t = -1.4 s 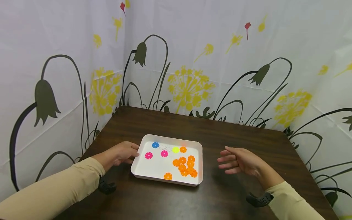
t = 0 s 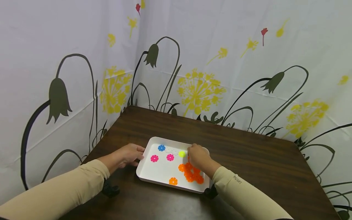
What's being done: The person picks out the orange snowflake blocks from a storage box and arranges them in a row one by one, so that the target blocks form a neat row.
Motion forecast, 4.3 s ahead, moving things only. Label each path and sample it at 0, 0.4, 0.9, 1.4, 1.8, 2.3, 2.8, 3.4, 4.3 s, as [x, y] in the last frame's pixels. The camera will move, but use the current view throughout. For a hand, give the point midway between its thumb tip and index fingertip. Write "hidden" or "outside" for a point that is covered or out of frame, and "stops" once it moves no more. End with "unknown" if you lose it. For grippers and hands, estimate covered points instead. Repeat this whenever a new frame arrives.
orange snowflake block: hidden [194, 158] [221, 152] [219, 162] [215, 162] stops
right hand: [183, 157] [185, 155] [210, 148] [209, 158] [206, 157] [207, 150] [191, 152] [188, 165] [189, 164]

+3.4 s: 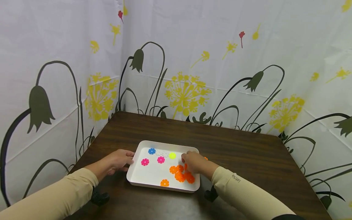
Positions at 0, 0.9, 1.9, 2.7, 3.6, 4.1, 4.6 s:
orange snowflake block: [186, 167] [187, 165] [212, 156] [211, 161] stops
right hand: [178, 166] [179, 165] [202, 153] [203, 159] [180, 154] [179, 165] [180, 165]

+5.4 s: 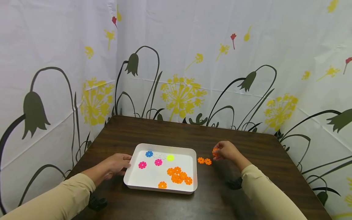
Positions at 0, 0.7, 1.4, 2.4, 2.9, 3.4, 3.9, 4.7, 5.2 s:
orange snowflake block: [215, 153] [213, 161] stops
orange snowflake block: [177, 170] [177, 170] [177, 170] [177, 170] [176, 171] [182, 156] [205, 149] [220, 162] [222, 164]
right hand: [205, 150] [205, 159] [192, 144] [166, 172] [169, 169] [176, 154] [197, 146] [211, 161] [209, 152]

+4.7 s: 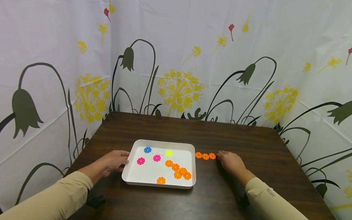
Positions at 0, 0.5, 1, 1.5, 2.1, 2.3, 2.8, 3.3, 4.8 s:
orange snowflake block: [175, 167] [175, 167] [175, 167] [175, 166] [175, 166] [177, 162] [196, 148] [226, 153] hidden
right hand: [210, 156] [208, 148] [178, 148] [167, 165] [169, 165] [170, 160] [188, 145] [217, 149] [181, 142]

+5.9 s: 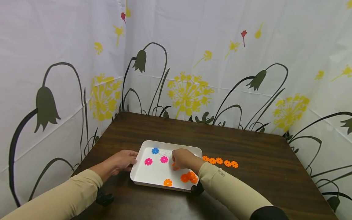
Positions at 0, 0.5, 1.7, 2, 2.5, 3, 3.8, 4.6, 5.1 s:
orange snowflake block: [175, 166] [186, 155] [242, 164] stops
orange snowflake block: [191, 175] [191, 175] [191, 175] [191, 175] [191, 175] [191, 175] [190, 174] [212, 151] [246, 161]
right hand: [168, 165] [178, 154] [233, 161] [233, 161] [215, 148] [187, 152] [183, 173] [203, 149] [236, 158]

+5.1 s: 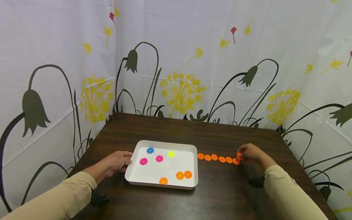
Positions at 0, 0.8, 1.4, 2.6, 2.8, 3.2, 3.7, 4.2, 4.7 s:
orange snowflake block: [188, 174] [188, 174] [188, 174] [187, 174] [185, 173] [192, 157] [238, 152] [251, 162] [250, 163]
right hand: [230, 154] [235, 159] [206, 143] [178, 172] [180, 172] [183, 155] [228, 148] [240, 159] [233, 153]

